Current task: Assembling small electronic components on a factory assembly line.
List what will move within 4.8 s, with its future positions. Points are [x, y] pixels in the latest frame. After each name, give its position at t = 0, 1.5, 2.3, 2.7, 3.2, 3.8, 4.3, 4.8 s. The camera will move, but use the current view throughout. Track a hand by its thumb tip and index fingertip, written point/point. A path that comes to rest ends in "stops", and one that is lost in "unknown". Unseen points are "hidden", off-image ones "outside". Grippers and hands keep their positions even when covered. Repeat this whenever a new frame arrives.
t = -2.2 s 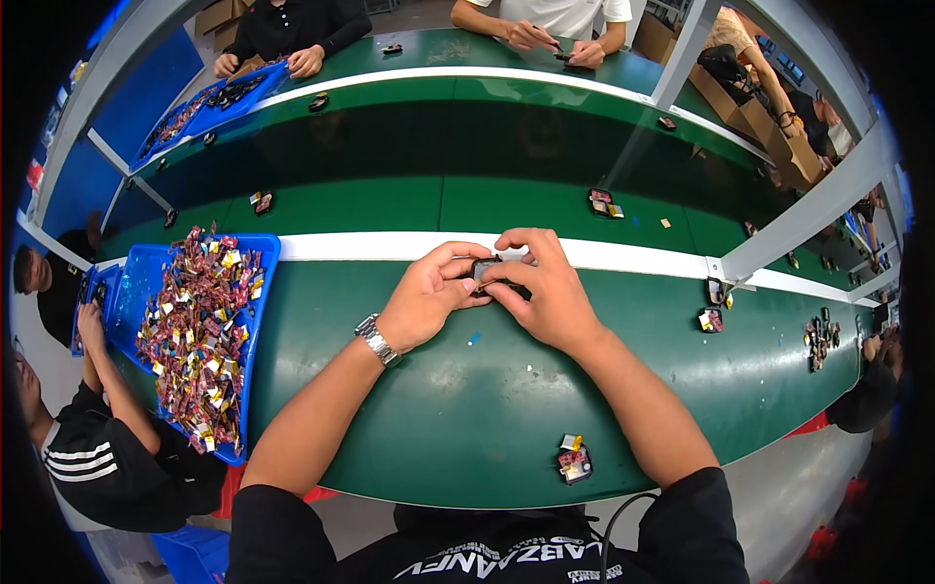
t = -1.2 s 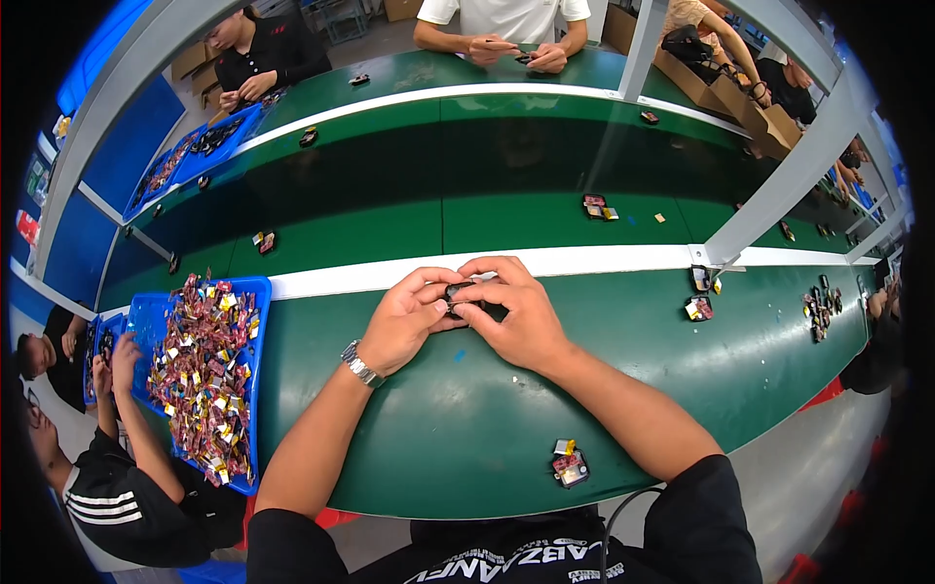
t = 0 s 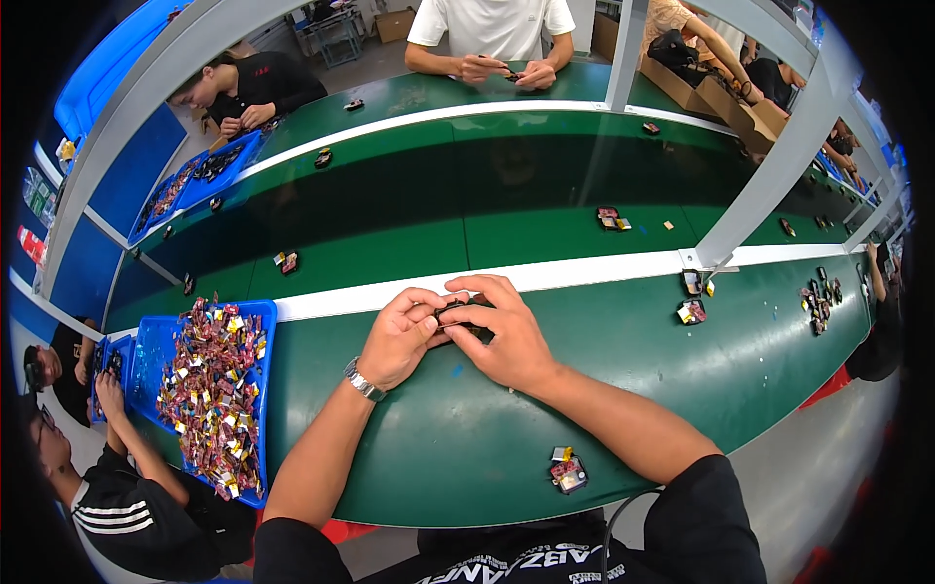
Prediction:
small black watch case with circuit board and battery: [454, 314] [414, 336] [498, 252] stops
small black watch case with circuit board and battery: [286, 261] [286, 261] [286, 261] [304, 260] [390, 348] [395, 331] [411, 336] [413, 338]
left hand: [436, 318]/[439, 302] [447, 308]/[454, 298] [345, 262]/[312, 255] [340, 259]/[318, 248] [449, 345]/[440, 289] [437, 324]/[442, 286] [446, 334]/[453, 299] [442, 332]/[452, 305]
right hand: [453, 332]/[448, 319] [463, 312]/[460, 300] [498, 242]/[502, 235] [483, 298]/[479, 282] [471, 309]/[460, 291] [466, 323]/[446, 310] [461, 330]/[458, 325] [460, 339]/[455, 333]

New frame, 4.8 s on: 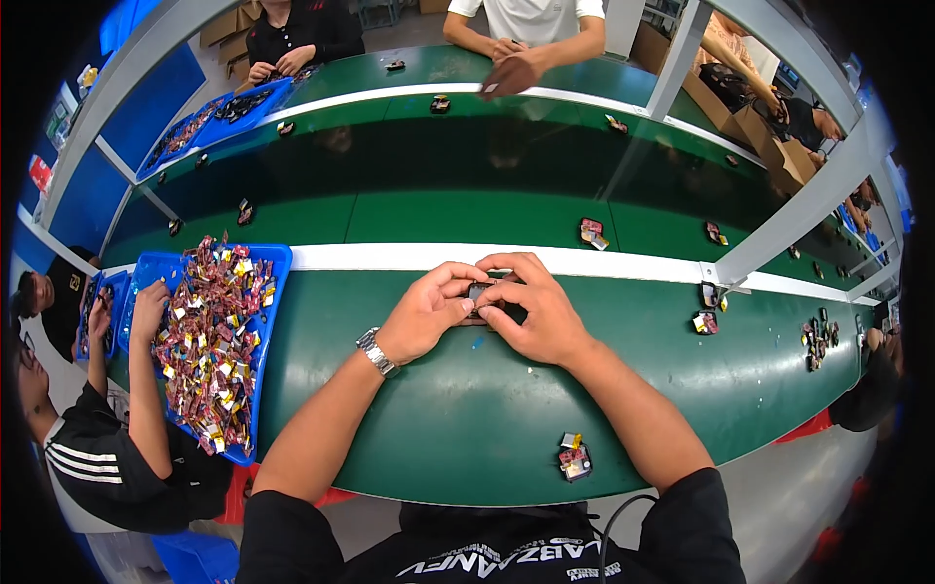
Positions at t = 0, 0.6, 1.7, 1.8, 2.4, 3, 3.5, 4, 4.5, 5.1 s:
small black watch case with circuit board and battery: [481, 296] [479, 291] [491, 286] [493, 286] [486, 287] [483, 290] [486, 304] [490, 302] [486, 297] [585, 236]
left hand: [470, 302]/[483, 276] [466, 295]/[474, 272] [454, 291]/[458, 275] [453, 292]/[458, 276] [457, 286]/[465, 269] [468, 288]/[475, 272] [466, 288]/[471, 277] [470, 291]/[475, 275] [471, 291]/[476, 274] [455, 275]/[464, 266]
right hand: [488, 312]/[484, 305] [482, 303]/[475, 293] [471, 307]/[465, 295] [472, 307]/[465, 296] [481, 300]/[476, 288] [486, 292]/[488, 282] [479, 301]/[482, 291] [482, 295]/[485, 285] [496, 282]/[497, 273] [571, 464]/[602, 417]

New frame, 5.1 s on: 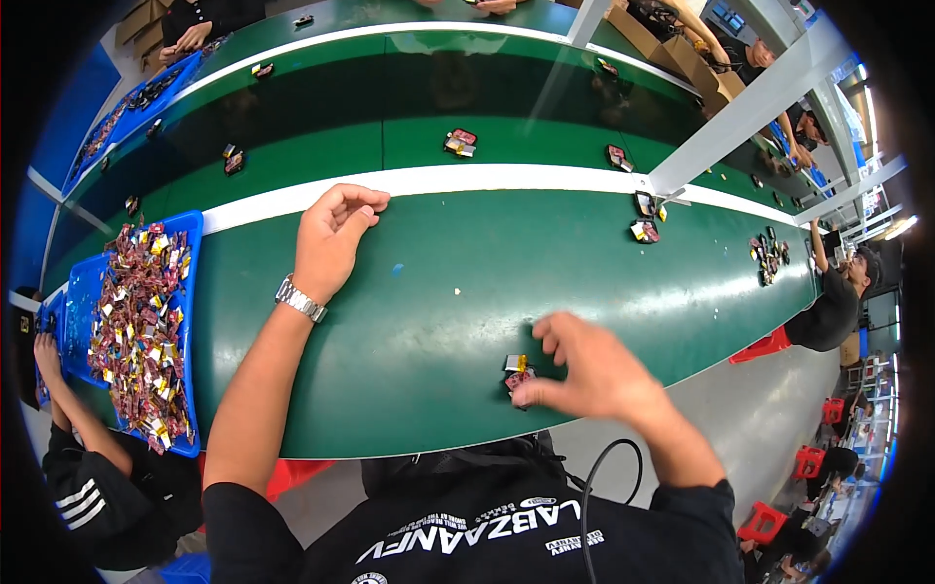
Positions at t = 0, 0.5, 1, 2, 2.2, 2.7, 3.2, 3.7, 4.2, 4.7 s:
small black watch case with circuit board and battery: [520, 384] [472, 265] [394, 206] [372, 217] [379, 218] [382, 224] [379, 229] [377, 239] [365, 226] [367, 224]
left hand: [367, 210]/[376, 199] [361, 214]/[371, 213] [370, 215]/[372, 193] [362, 215]/[372, 199] [368, 221]/[377, 201] [371, 227]/[378, 218] [368, 232]/[375, 225] [371, 235]/[376, 229] [357, 233]/[366, 211] [354, 230]/[363, 212]
right hand: [521, 395]/[546, 341] [462, 285]/[474, 240] [385, 229]/[405, 181] [396, 230]/[386, 218] [395, 232]/[390, 221] [392, 224]/[392, 222] [393, 234]/[388, 232] [386, 242]/[384, 235] [376, 235]/[372, 225] [371, 237]/[367, 226]

